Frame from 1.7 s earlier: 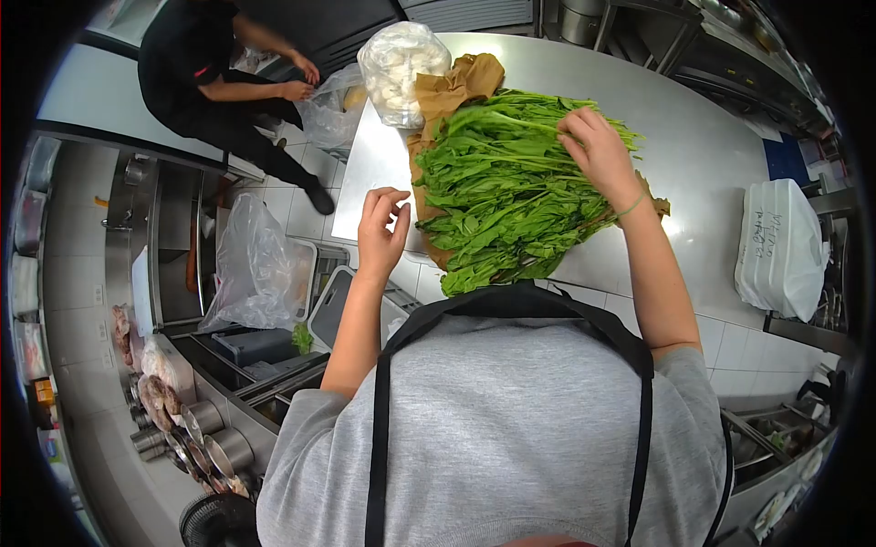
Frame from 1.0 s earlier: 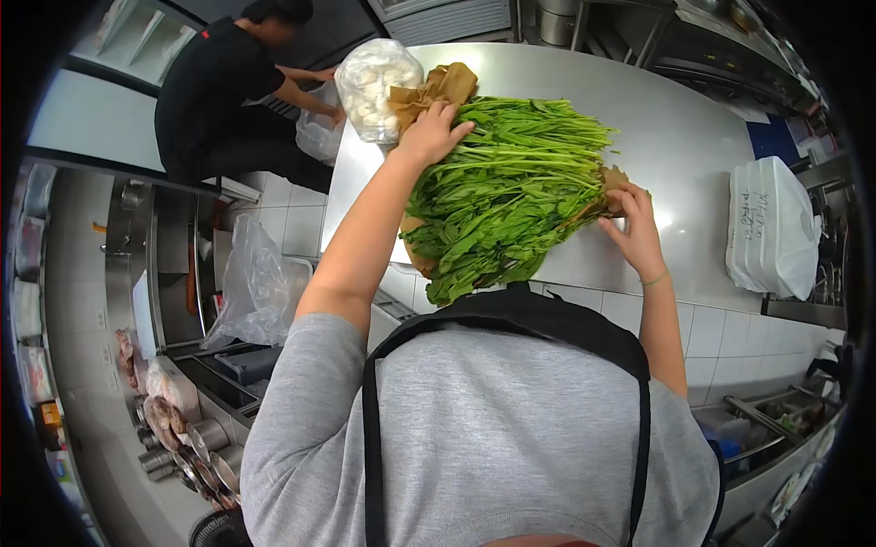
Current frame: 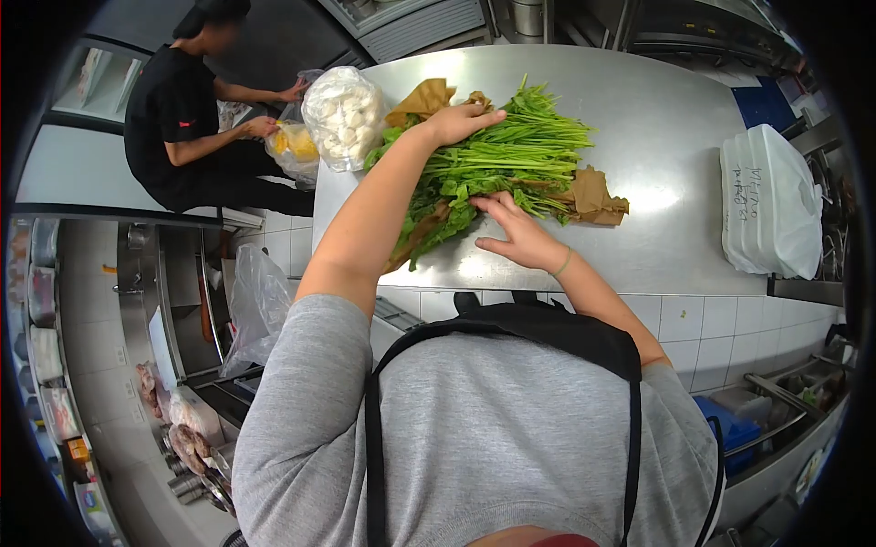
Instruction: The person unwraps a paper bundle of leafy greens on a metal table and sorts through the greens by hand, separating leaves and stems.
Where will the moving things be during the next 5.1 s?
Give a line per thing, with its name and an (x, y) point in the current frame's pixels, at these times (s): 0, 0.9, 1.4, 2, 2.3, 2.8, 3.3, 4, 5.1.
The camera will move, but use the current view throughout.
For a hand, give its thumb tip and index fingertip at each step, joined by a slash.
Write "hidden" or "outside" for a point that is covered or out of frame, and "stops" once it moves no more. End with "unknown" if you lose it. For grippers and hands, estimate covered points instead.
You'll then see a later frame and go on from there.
large pile of leafy greens: (486, 167) (447, 197) stops
brown wrapping paper: (427, 101) (407, 96) stops
small bunch of long-stemmed greens: hidden (471, 143) (494, 134) (485, 135) (521, 149) (510, 153) (485, 126) (541, 78) (677, 167)
left hand: (502, 117)/(483, 118) (392, 235)/(386, 214) (457, 203)/(471, 193) (492, 182)/(509, 179) (520, 179)/(530, 174) (524, 183)/(516, 169) (446, 133)/(442, 125) (361, 201)/(354, 190) (368, 196)/(359, 179)
right hand: (479, 244)/(473, 202) (505, 155)/(511, 146) (519, 142)/(532, 146) (503, 157)/(503, 147) (540, 166)/(540, 166) (540, 185)/(530, 180) (513, 152)/(515, 158) (588, 132)/(584, 135) (517, 169)/(521, 161)

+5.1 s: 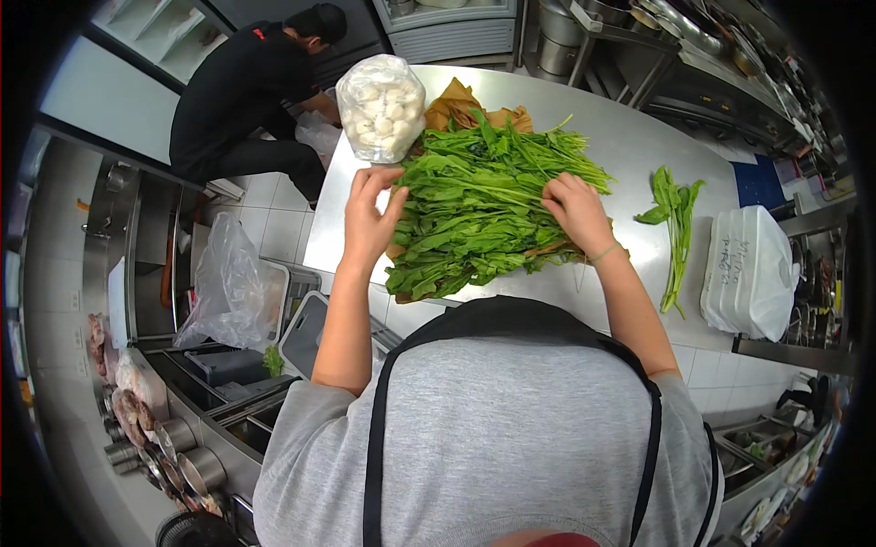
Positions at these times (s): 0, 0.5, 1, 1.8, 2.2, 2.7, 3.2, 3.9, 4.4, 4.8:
leafy green sprig: hidden hidden (508, 181) (507, 153) (515, 153) (505, 147) (527, 147) (535, 162) (686, 205) (682, 213)
left hand: (404, 192)/(400, 172) (399, 199)/(395, 188) (499, 190)/(498, 171) (490, 159)/(477, 153) (499, 160)/(484, 157) (482, 149)/(469, 143) (507, 151)/(493, 144) (527, 168)/(526, 160) (522, 186)/(546, 146) (514, 162)/(513, 154)
right hand: (547, 201)/(552, 195) (545, 199)/(549, 190) (546, 191)/(549, 180) (511, 175)/(512, 165) (530, 158)/(531, 155) (539, 162)/(546, 156) (541, 136)/(544, 135) (549, 176)/(547, 152) (695, 237)/(703, 231) (574, 218)/(579, 208)

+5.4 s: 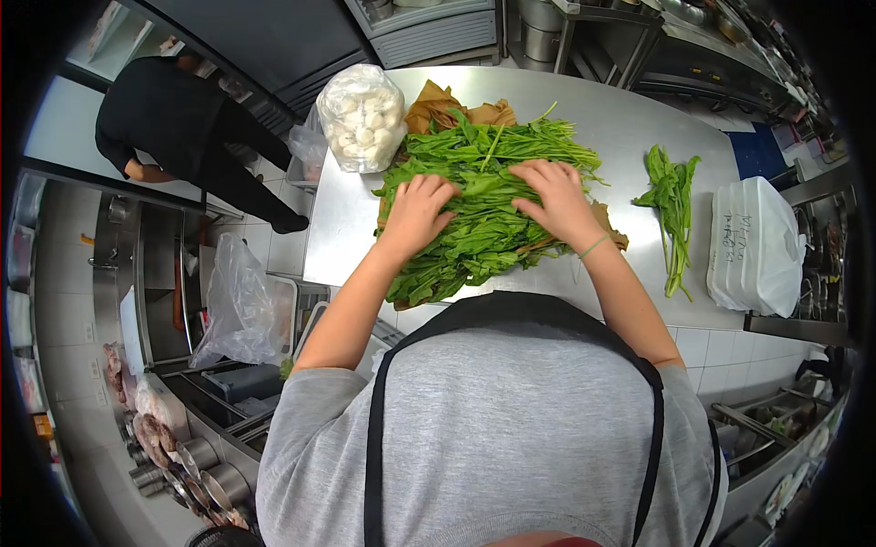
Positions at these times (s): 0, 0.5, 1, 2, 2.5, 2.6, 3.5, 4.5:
left hand: (453, 217)/(458, 186) (463, 196)/(456, 170) (493, 241)/(498, 192) (496, 250)/(497, 198) (495, 246)/(494, 197) (473, 199)/(466, 168) (440, 120)/(437, 83) (437, 105)/(437, 110)
right hand: (519, 196)/(520, 178) (494, 182)/(502, 138) (519, 197)/(514, 170) (505, 174)/(505, 145) (512, 170)/(501, 139) (513, 168)/(501, 137) (529, 163)/(535, 118) (487, 130)/(503, 100)

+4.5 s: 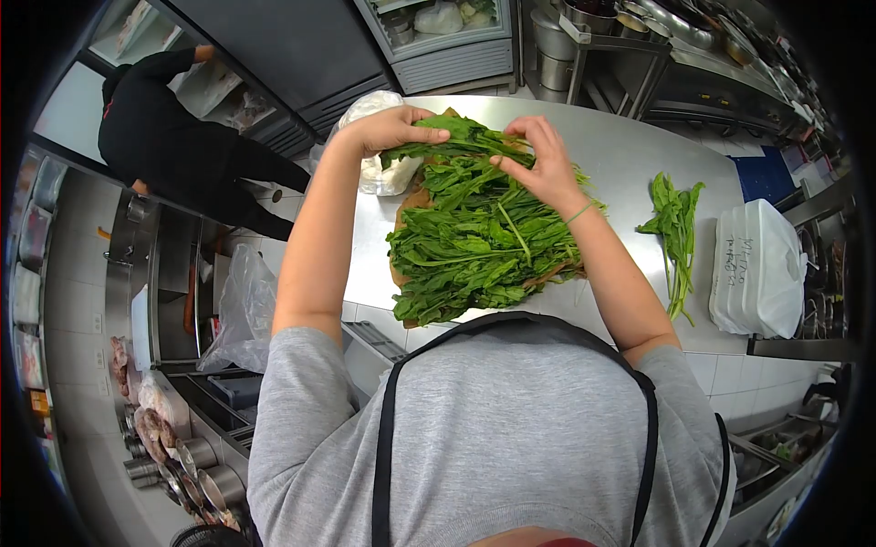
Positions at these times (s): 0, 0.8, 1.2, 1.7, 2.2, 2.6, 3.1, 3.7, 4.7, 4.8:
handful of broad green leaves with stems: (458, 138) (445, 163) (445, 163) (451, 148) (479, 89) (448, 143) (448, 153) (444, 155) (443, 147) (442, 148)
left hand: (450, 136)/(450, 140) (455, 131)/(455, 156) (436, 122)/(447, 157) (413, 137)/(437, 159) (464, 218)/(459, 169) (450, 203)/(454, 184) (435, 158)/(440, 145) (475, 177)/(481, 124) (450, 144)/(442, 159) (454, 142)/(444, 158)
right hand: (495, 160)/(511, 132) (478, 172)/(483, 151) (484, 155)/(486, 152) (482, 127)/(482, 127) (510, 73)/(507, 72) (489, 134)/(486, 118) (488, 165)/(481, 138) (479, 167)/(479, 153) (519, 158)/(519, 145) (512, 162)/(512, 146)

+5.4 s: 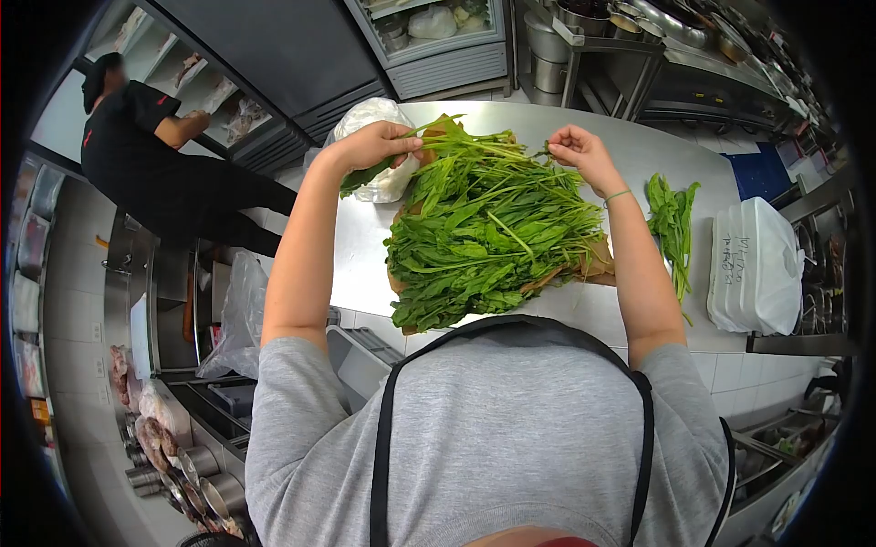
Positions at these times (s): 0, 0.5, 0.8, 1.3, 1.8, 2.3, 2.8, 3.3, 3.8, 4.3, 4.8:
handful of broad green leaves with stems: (422, 142) (418, 139) (427, 140) (432, 143) (460, 164) (472, 164) (465, 157) (477, 161) (483, 155) (480, 145) (486, 154)
left hand: (426, 143)/(420, 159) (419, 139)/(414, 153) (428, 137)/(424, 151) (432, 139)/(420, 152) (461, 178)/(462, 151) (470, 178)/(476, 155) (470, 161)/(471, 149) (491, 178)/(490, 155) (488, 162)/(479, 158) (495, 144)/(489, 141) (509, 159)/(505, 164)
right hand: (550, 148)/(551, 146) (572, 136)/(566, 133) (532, 128)/(527, 121) (498, 157)/(494, 158) (527, 161)/(521, 154) (545, 163)/(539, 154) (516, 174)/(516, 167) (520, 160)/(517, 160) (517, 159)/(519, 158) (520, 135)/(521, 138) (521, 145)/(523, 144)

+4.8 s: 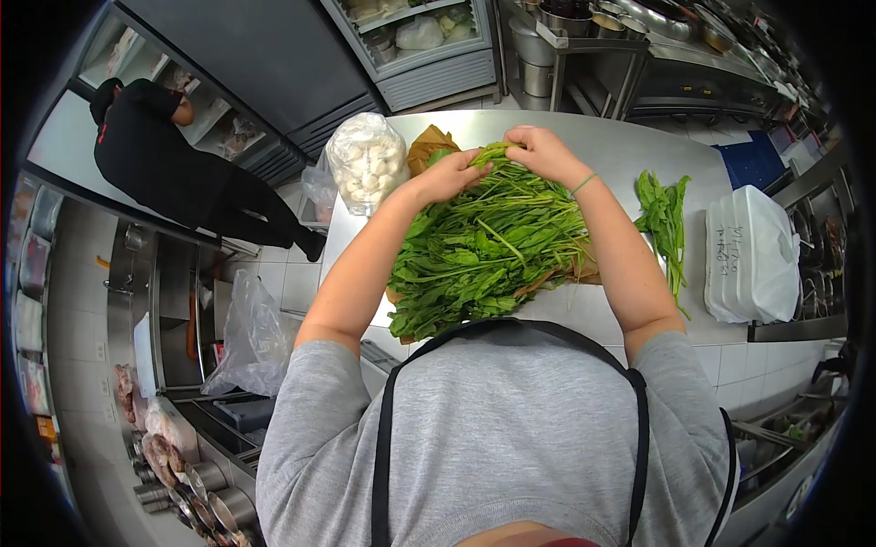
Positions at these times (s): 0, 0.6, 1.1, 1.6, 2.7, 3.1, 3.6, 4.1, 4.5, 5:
handful of broad green leaves with stems: (472, 163) (444, 158) (446, 148) (435, 169) (413, 175) (427, 184) (702, 169) (663, 204) (655, 203) (655, 203)
left hand: (495, 167)/(491, 171) (464, 158)/(468, 160) (467, 149)/(469, 157) (476, 159)/(471, 166) (462, 154)/(463, 157) (489, 170)/(488, 155) (682, 179)/(696, 153) (554, 128)/(578, 87) (374, 230)/(366, 204) (421, 192)/(427, 166)
right hand: (505, 152)/(508, 151) (541, 141)/(543, 140) (504, 120)/(506, 111) (474, 152)/(467, 138) (473, 142)/(465, 113) (486, 168)/(472, 156) (687, 164)/(689, 153) (646, 235)/(652, 225) (581, 190)/(582, 182) (676, 236)/(680, 229)

